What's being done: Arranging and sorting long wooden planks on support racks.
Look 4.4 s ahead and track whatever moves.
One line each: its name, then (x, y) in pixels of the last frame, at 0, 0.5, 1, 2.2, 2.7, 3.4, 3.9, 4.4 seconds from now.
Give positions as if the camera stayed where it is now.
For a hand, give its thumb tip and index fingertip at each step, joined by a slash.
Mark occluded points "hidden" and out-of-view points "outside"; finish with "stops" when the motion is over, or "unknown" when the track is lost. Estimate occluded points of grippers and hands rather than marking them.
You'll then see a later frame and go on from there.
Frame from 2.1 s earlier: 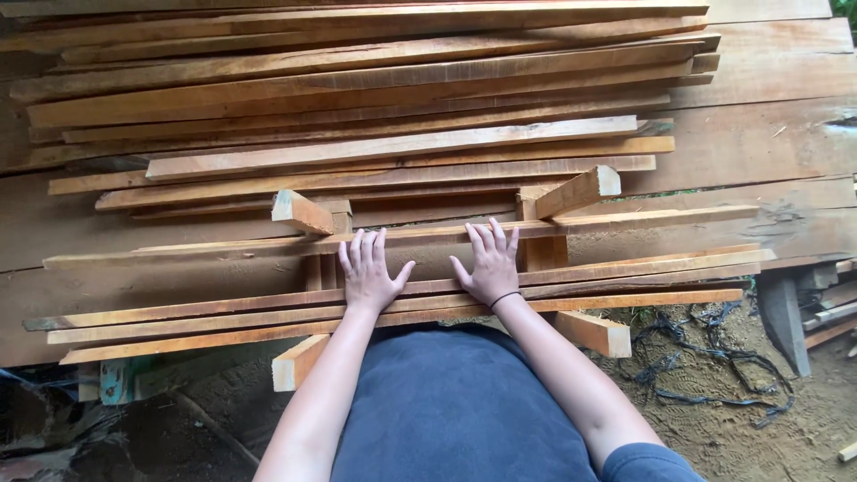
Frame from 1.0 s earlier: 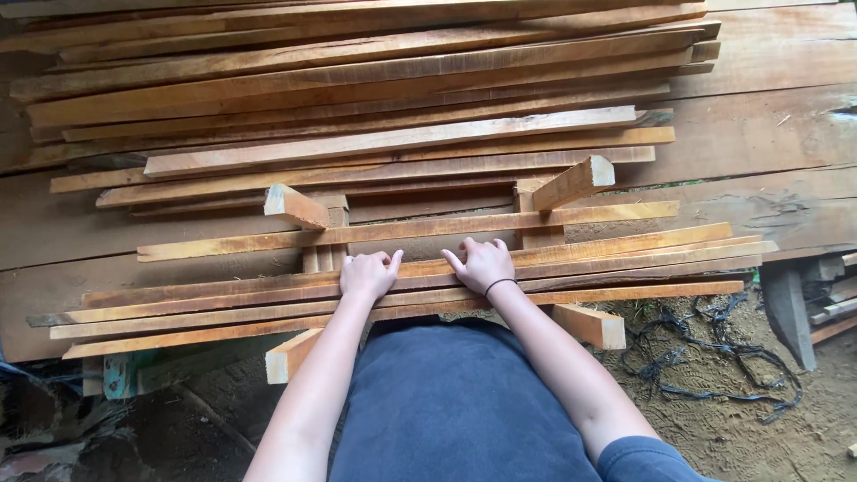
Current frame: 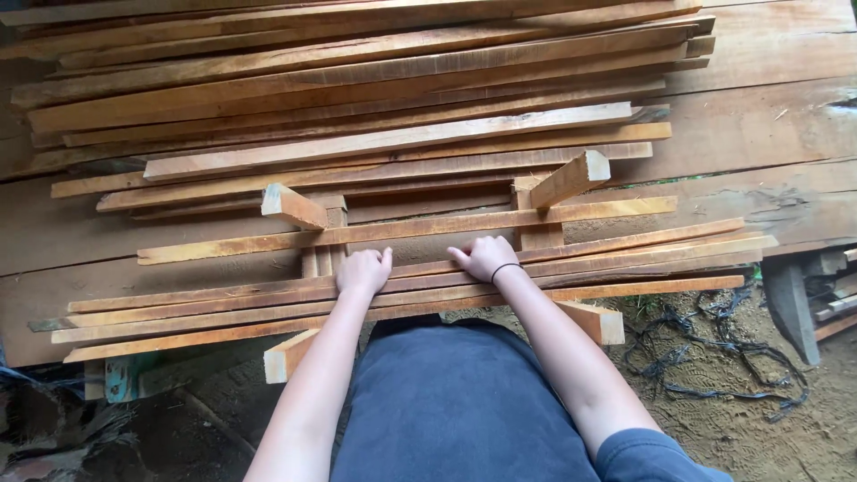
orange wooden plank with pointed end: (404, 309) (404, 309) (404, 309) (404, 309) (404, 309) (388, 273) (399, 279) (407, 296)
tan wooden plank: (404, 297) (404, 297) (404, 297) (404, 297) (403, 295) (385, 254) (398, 250) (398, 250)
long wooden plank with dark tip: (404, 284) (404, 284) (404, 284) (404, 284) (402, 283) (379, 240) (394, 238) (394, 238)
short yellowish wooden plank: (407, 228) (407, 228) (407, 230) (404, 269) (407, 270) (387, 227) (401, 224) (401, 224)
thin reddish-brown wooden plank: (406, 270) (410, 268) (405, 276) (405, 276) (406, 276) (386, 229) hidden hidden
left hand: (389, 252)/(381, 270) (390, 256)/(383, 268) (398, 251)/(390, 236) (387, 260)/(385, 267) (383, 321)/(392, 266) (378, 299)/(361, 259) (385, 299)/(368, 273) (388, 313)/(377, 292)
right hand: (449, 250)/(463, 263) (458, 253)/(469, 264) (464, 243)/(471, 221) (460, 271)/(470, 258) (477, 310)/(457, 257) (464, 284)/(463, 242) (463, 284)/(468, 263) (470, 299)/(474, 279)

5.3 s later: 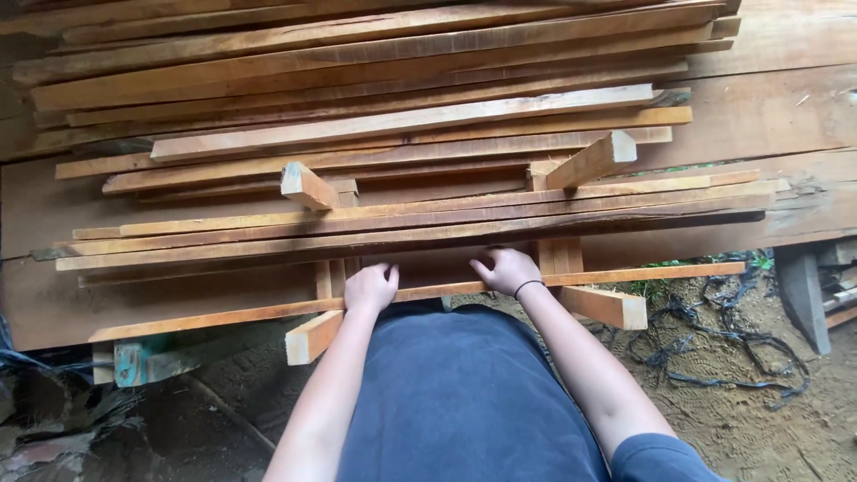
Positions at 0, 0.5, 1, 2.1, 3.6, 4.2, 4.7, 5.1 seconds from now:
brown wooden plank: (420, 249) (413, 251) (416, 251) (413, 282) stops
tan wooden plank: (412, 234) (412, 234) (412, 234) (412, 234) (412, 234) (408, 235) (414, 258) (417, 260)
left hand: (396, 269)/(389, 278) (389, 275)/(383, 260) (396, 275)/(380, 254) (394, 274)/(384, 279) (395, 271)/(387, 278) (407, 263)/(390, 235) (412, 270)/(398, 251) (404, 264)/(393, 258)
right hand: (475, 266)/(482, 262) (478, 263)/(480, 251) (476, 262)/(487, 242) (472, 263)/(484, 270) (474, 266)/(482, 266) (470, 253)/(479, 225) (468, 256)/(474, 242) (468, 254)/(478, 243)

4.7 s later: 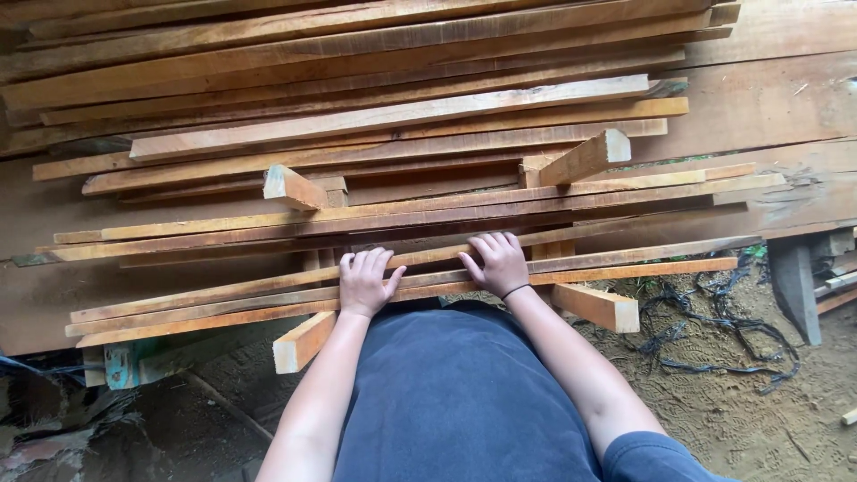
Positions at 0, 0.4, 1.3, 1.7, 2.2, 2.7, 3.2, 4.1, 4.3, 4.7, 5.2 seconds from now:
short reddish wooden plank: (415, 233) (415, 233) (419, 233) (417, 251) stops
long wooden plank with dark tip: (399, 220) (399, 220) (399, 220) (399, 220) (399, 220) (399, 220) (397, 222) (396, 218) (395, 218) (402, 260) (420, 305)
left hand: (406, 269)/(391, 249) (397, 262)/(387, 256) (398, 261)/(389, 236) (408, 267)/(395, 246) (398, 257)/(389, 253) (400, 260)/(389, 234) (405, 262)/(381, 230) (389, 246)/(378, 218) (385, 243)/(376, 219) (387, 271)/(385, 253) (387, 322)/(386, 302)
right hand: (462, 254)/(468, 240) (462, 252)/(472, 241) (462, 251)/(468, 226) (455, 260)/(461, 238) (461, 252)/(467, 243) (458, 246)/(464, 225) (454, 247)/(467, 214) (456, 228)/(456, 205) (459, 230)/(458, 208) (466, 260)/(465, 243) (479, 307)/(478, 289)

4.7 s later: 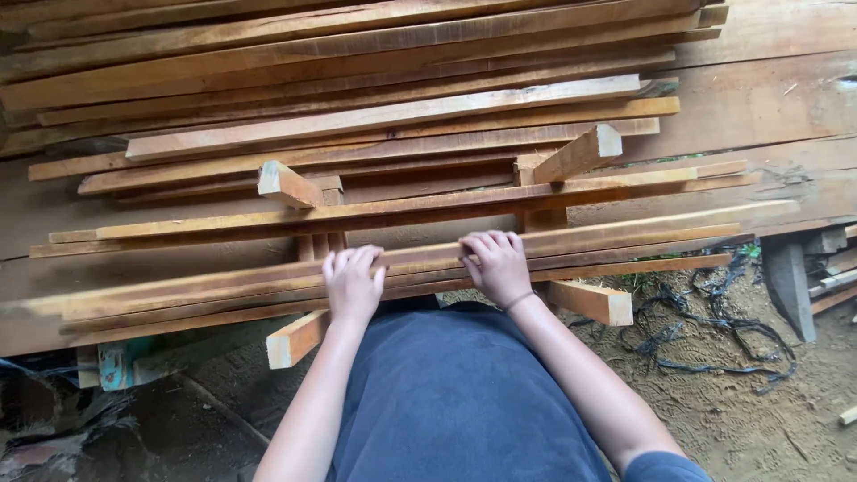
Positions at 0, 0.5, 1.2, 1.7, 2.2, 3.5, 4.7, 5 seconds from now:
long wooden plank with dark tip: (399, 258) (417, 302) (402, 293) (403, 302) (396, 295) (406, 289) stops
left hand: (384, 271)/(383, 252) (385, 321)/(384, 300) (370, 308)/(373, 292) (373, 323)/(378, 299) (377, 309)/(382, 293) (403, 298)/(388, 285) (405, 255)/(385, 225) (405, 255)/(384, 225)
right hand: (463, 259)/(462, 241) (477, 305)/(475, 287) (480, 291)/(473, 275) (484, 302)/(478, 287) (478, 295)/(472, 281) (456, 294)/(463, 276) (460, 235)/(472, 208) (456, 240)/(469, 210)

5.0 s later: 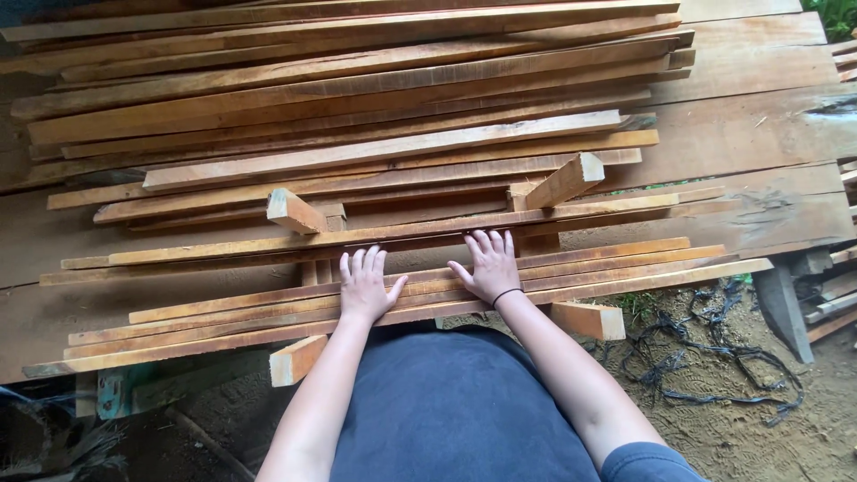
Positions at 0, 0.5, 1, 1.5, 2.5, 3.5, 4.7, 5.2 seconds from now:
golden-brown wooden plank: (392, 244) (398, 260) (401, 273) (400, 278) (398, 299) stops
short yellowish wooden plank: (395, 232) (395, 232) (395, 232) (395, 232) (395, 232) (403, 248) (401, 267) (403, 278)
left hand: (404, 280)/(384, 252) (396, 273)/(372, 251) (393, 271)/(380, 269) (387, 269)/(381, 274) (388, 289)/(380, 300) (398, 273)/(374, 247) (394, 269)/(382, 265) (393, 269)/(389, 274)
right hand: (453, 265)/(465, 236) (451, 262)/(466, 240) (454, 266)/(470, 259) (455, 272)/(462, 260) (461, 292)/(465, 284) (459, 265)/(471, 238) (456, 266)/(470, 254) (459, 267)/(465, 264)

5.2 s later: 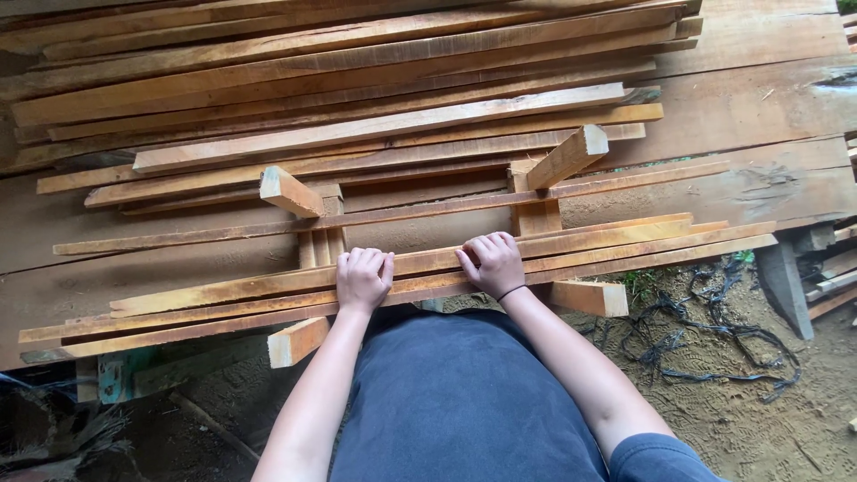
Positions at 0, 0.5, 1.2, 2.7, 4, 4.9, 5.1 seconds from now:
thin reddish-brown wooden plank: (392, 213) (392, 213) (392, 213) (399, 228) (398, 259) stops
left hand: (392, 254)/(387, 260) (395, 257)/(388, 259) (398, 262)/(389, 270) (402, 242)/(373, 213) (388, 258)/(384, 256) (418, 296)/(391, 245) (395, 303)/(390, 246)
right hand: (459, 252)/(465, 249) (453, 258)/(463, 249) (453, 262)/(464, 258) (448, 234)/(465, 204) (448, 256)/(456, 247) (446, 303)/(449, 237) (464, 293)/(452, 240)

